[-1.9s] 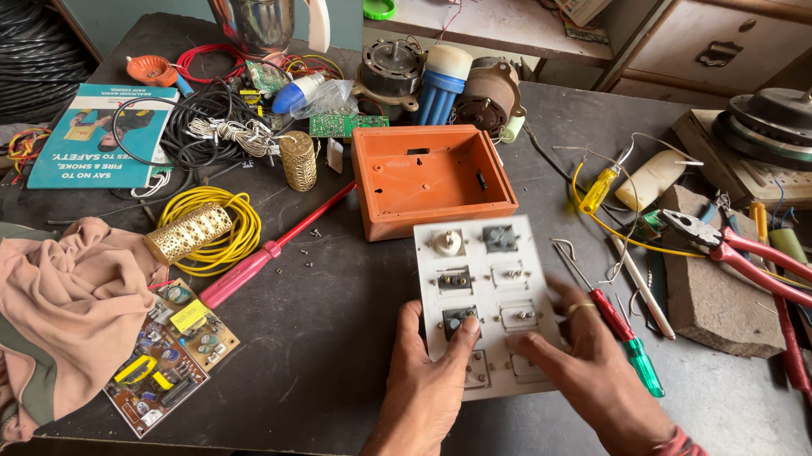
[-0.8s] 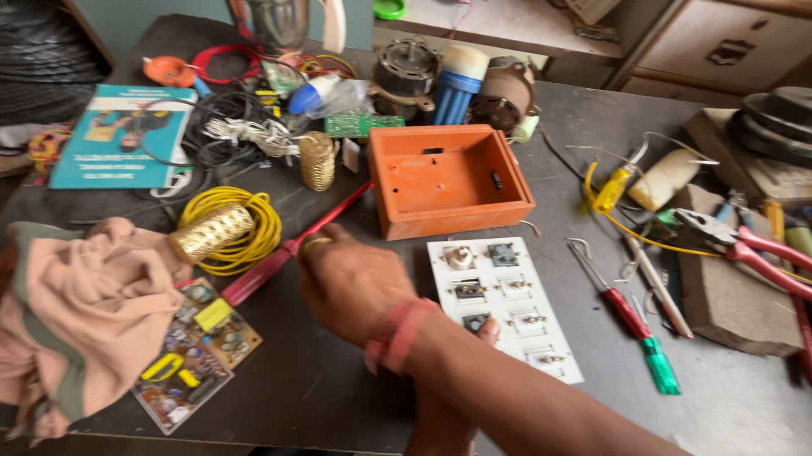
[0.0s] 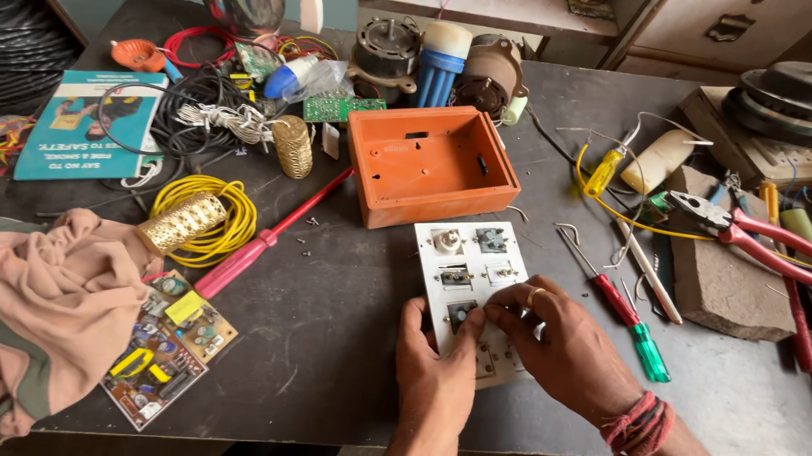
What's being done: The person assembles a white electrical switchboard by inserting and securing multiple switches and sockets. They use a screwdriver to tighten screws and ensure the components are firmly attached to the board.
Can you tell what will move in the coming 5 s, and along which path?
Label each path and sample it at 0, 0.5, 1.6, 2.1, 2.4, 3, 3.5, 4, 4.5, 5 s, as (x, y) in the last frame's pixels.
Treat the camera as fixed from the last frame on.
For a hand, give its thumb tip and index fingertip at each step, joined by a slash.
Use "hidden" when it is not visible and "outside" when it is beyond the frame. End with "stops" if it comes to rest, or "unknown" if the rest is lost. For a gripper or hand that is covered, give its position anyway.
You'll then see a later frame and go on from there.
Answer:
white switchboard panel: (478, 304) (486, 306) (471, 307) (470, 308) (466, 307) (467, 306) (468, 304) (468, 305) (483, 290) (542, 287)
left hand: (477, 313)/(454, 306) (485, 314)/(459, 300) (472, 310)/(447, 308) (470, 309)/(446, 305) (468, 306)/(445, 303) (467, 306)/(444, 306) (469, 307)/(446, 304) (468, 307)/(452, 306) (456, 290)/(449, 290) (536, 360)/(522, 271)
right hand: (504, 318)/(494, 305) (493, 316)/(497, 312) (503, 337)/(494, 318) (505, 336)/(486, 316) (505, 340)/(490, 315) (499, 335)/(483, 309) (491, 326)/(481, 308) (490, 325)/(482, 304) (545, 286)/(538, 256) (644, 243)/(608, 240)

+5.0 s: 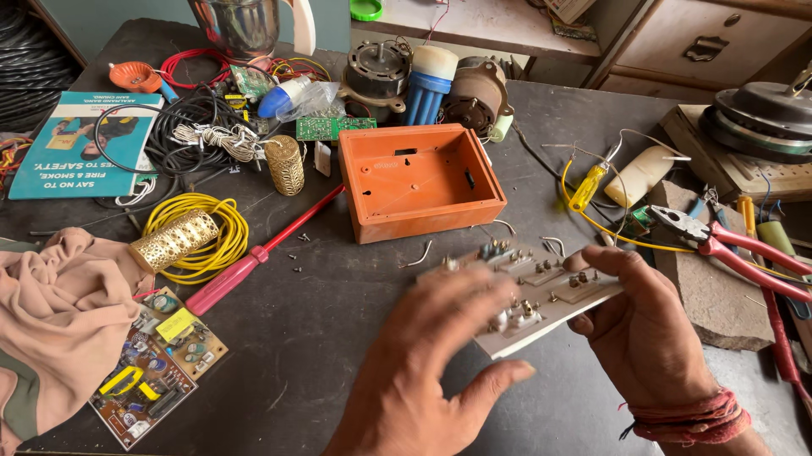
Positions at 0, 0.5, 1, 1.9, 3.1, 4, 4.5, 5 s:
white switchboard panel: (523, 294) (436, 274) (458, 331) (497, 350) (493, 350) stops
small red-handled screwdriver: (585, 299) (585, 299) (583, 299) (498, 248) (482, 270) (475, 272) (474, 272) (468, 274)
left hand: (513, 364)/(498, 278) (402, 259)/(413, 254) (388, 284)/(414, 287) (433, 309)/(442, 311) stops
right hand: (618, 250)/(584, 247) (630, 264)/(637, 273) (590, 324)/(610, 306) (507, 258)/(524, 200) (486, 268)/(494, 214) (485, 276)/(483, 218) (487, 271)/(483, 218) (481, 275)/(474, 217)

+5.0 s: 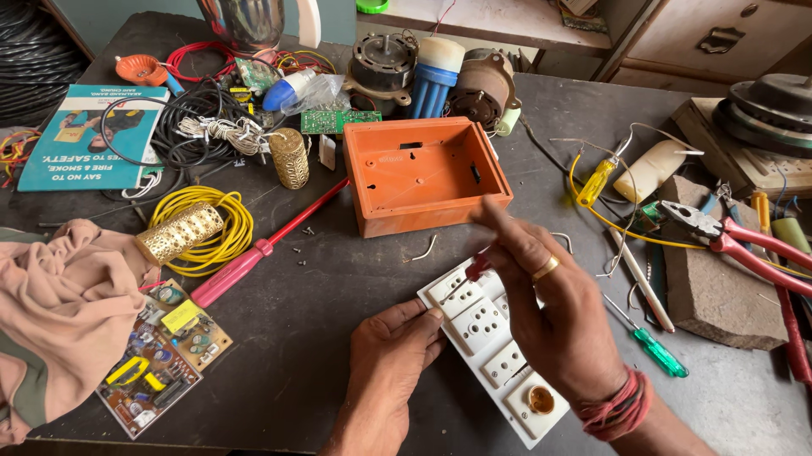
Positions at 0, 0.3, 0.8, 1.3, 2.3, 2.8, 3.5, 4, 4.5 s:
white switchboard panel: (497, 346) (499, 347) (502, 343) (503, 341) (512, 337) (470, 348) stops
small red-handled screwdriver: (480, 267) (481, 270) (487, 262) (490, 269) (501, 294) (506, 304) (519, 244) (503, 252) (496, 253)
left hand: (438, 307)/(445, 308) (438, 310)/(447, 304) (442, 306)/(449, 302) (444, 309)/(448, 306) (437, 293)/(449, 304) (414, 268)/(439, 283) (441, 277)/(447, 289) (440, 281)/(452, 299) (413, 274)/(439, 283)
right hand: (493, 269)/(487, 209) (496, 269)/(495, 210) (496, 258)/(495, 197) (495, 267)/(492, 205) (566, 222)/(553, 198) (486, 301)/(492, 300) (539, 240)/(540, 206) (510, 248)/(518, 213) (507, 258)/(508, 201)

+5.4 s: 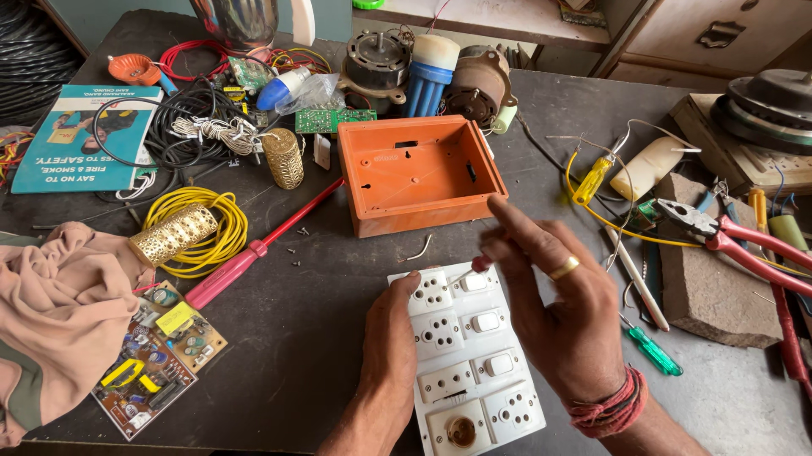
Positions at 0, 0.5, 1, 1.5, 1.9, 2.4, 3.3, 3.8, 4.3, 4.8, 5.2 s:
white switchboard panel: (466, 357) (465, 360) (465, 360) (465, 355) (460, 358) (461, 359) (463, 360) (443, 353) stops
small red-handled screwdriver: (483, 262) (486, 259) (485, 257) (497, 254) (515, 253) (497, 257) (490, 255) (529, 244) (562, 234) (522, 239) (517, 244)
left hand: (407, 278)/(413, 287) (406, 280)/(414, 289) (408, 280)/(424, 288) (408, 277)/(429, 284) (411, 271)/(422, 277) (416, 272)/(419, 281) (416, 271)/(411, 283) (378, 269)/(431, 269) (364, 264)/(446, 278) (355, 259)/(444, 278) (351, 258)/(444, 283)
right hand: (496, 256)/(500, 201) (502, 245)/(504, 191) (499, 245)/(501, 194) (501, 249)/(513, 186) (526, 242)/(542, 180) (503, 257)/(512, 188) (508, 255)/(518, 193) (482, 296)/(477, 283) (535, 233)/(523, 195) (542, 230)/(545, 192) (541, 237)/(531, 190)

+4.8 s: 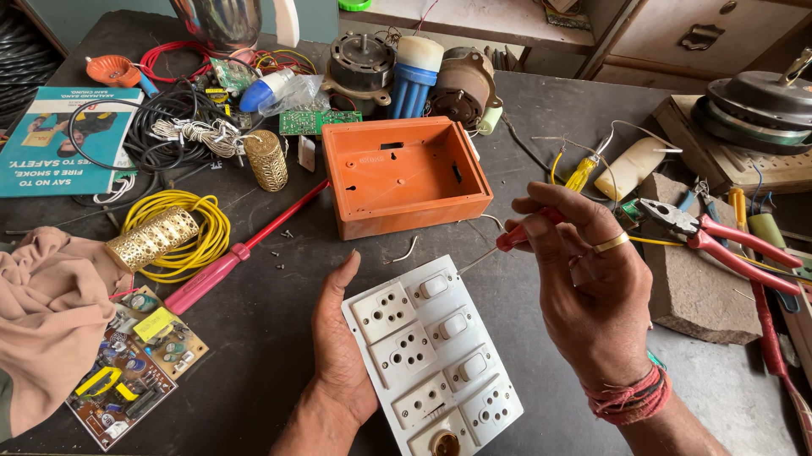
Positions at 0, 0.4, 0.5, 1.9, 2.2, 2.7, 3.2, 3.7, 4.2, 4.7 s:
white switchboard panel: (433, 358) (433, 359) (433, 359) (433, 361) (434, 359) (436, 363) (439, 349) (452, 320) (459, 321) (460, 322)
small red-handled screwdriver: (511, 238) (506, 243) (506, 244) (500, 253) (498, 250) (493, 258) (499, 309) (492, 291) (482, 265) (456, 277)
left hand: (344, 260)/(435, 279) (340, 259)/(434, 283) (340, 258)/(434, 282) (330, 257)/(433, 279) (328, 253)/(436, 279) (332, 253)/(443, 278) (330, 245)/(427, 253) (405, 311)/(420, 314) (411, 313)/(420, 313) (413, 315)/(419, 317)
right hand: (531, 229)/(534, 191) (529, 236)/(520, 190) (527, 235)/(518, 191) (509, 253)/(516, 200) (508, 245)/(516, 188) (497, 252)/(509, 205) (469, 292)/(472, 293) (509, 259)/(502, 249) (497, 253)/(497, 224) (468, 271)/(470, 237)

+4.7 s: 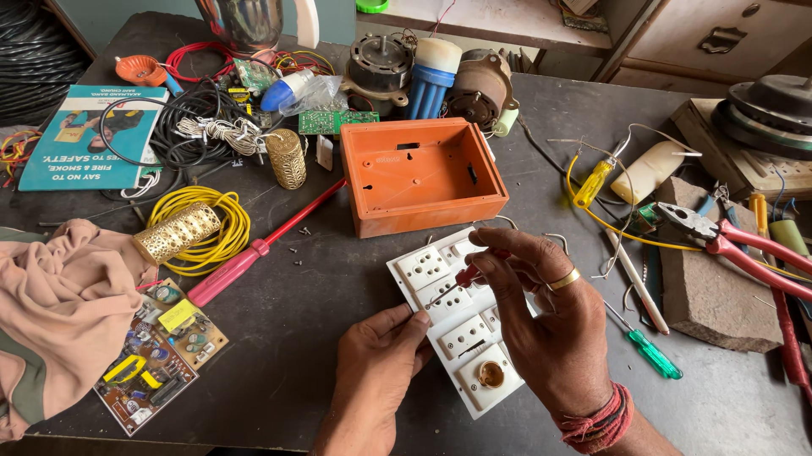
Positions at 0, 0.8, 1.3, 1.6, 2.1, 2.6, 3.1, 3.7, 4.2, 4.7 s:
white switchboard panel: (471, 320) (472, 322) (471, 322) (471, 322) (471, 321) (471, 322) (470, 322) (473, 322) (463, 320) (449, 329)
small red-handled screwdriver: (469, 275) (466, 280) (461, 281) (458, 280) (457, 278) (461, 278) (458, 281) (460, 282) (508, 254) (497, 260)
left hand: (424, 312)/(430, 314) (427, 314)/(433, 316) (426, 315)/(432, 314) (427, 315)/(432, 315) (427, 314)/(433, 313) (425, 314)/(432, 314) (427, 314)/(433, 313) (430, 314)/(435, 317) (403, 294)/(425, 298) (405, 287)/(417, 297)
right hand: (481, 269)/(484, 235) (473, 274)/(470, 217) (468, 278)/(465, 216) (471, 281)/(463, 221) (471, 275)/(464, 213) (470, 273)/(466, 219) (466, 275)/(463, 220) (468, 281)/(469, 225) (514, 241)/(522, 199) (504, 247)/(508, 205)

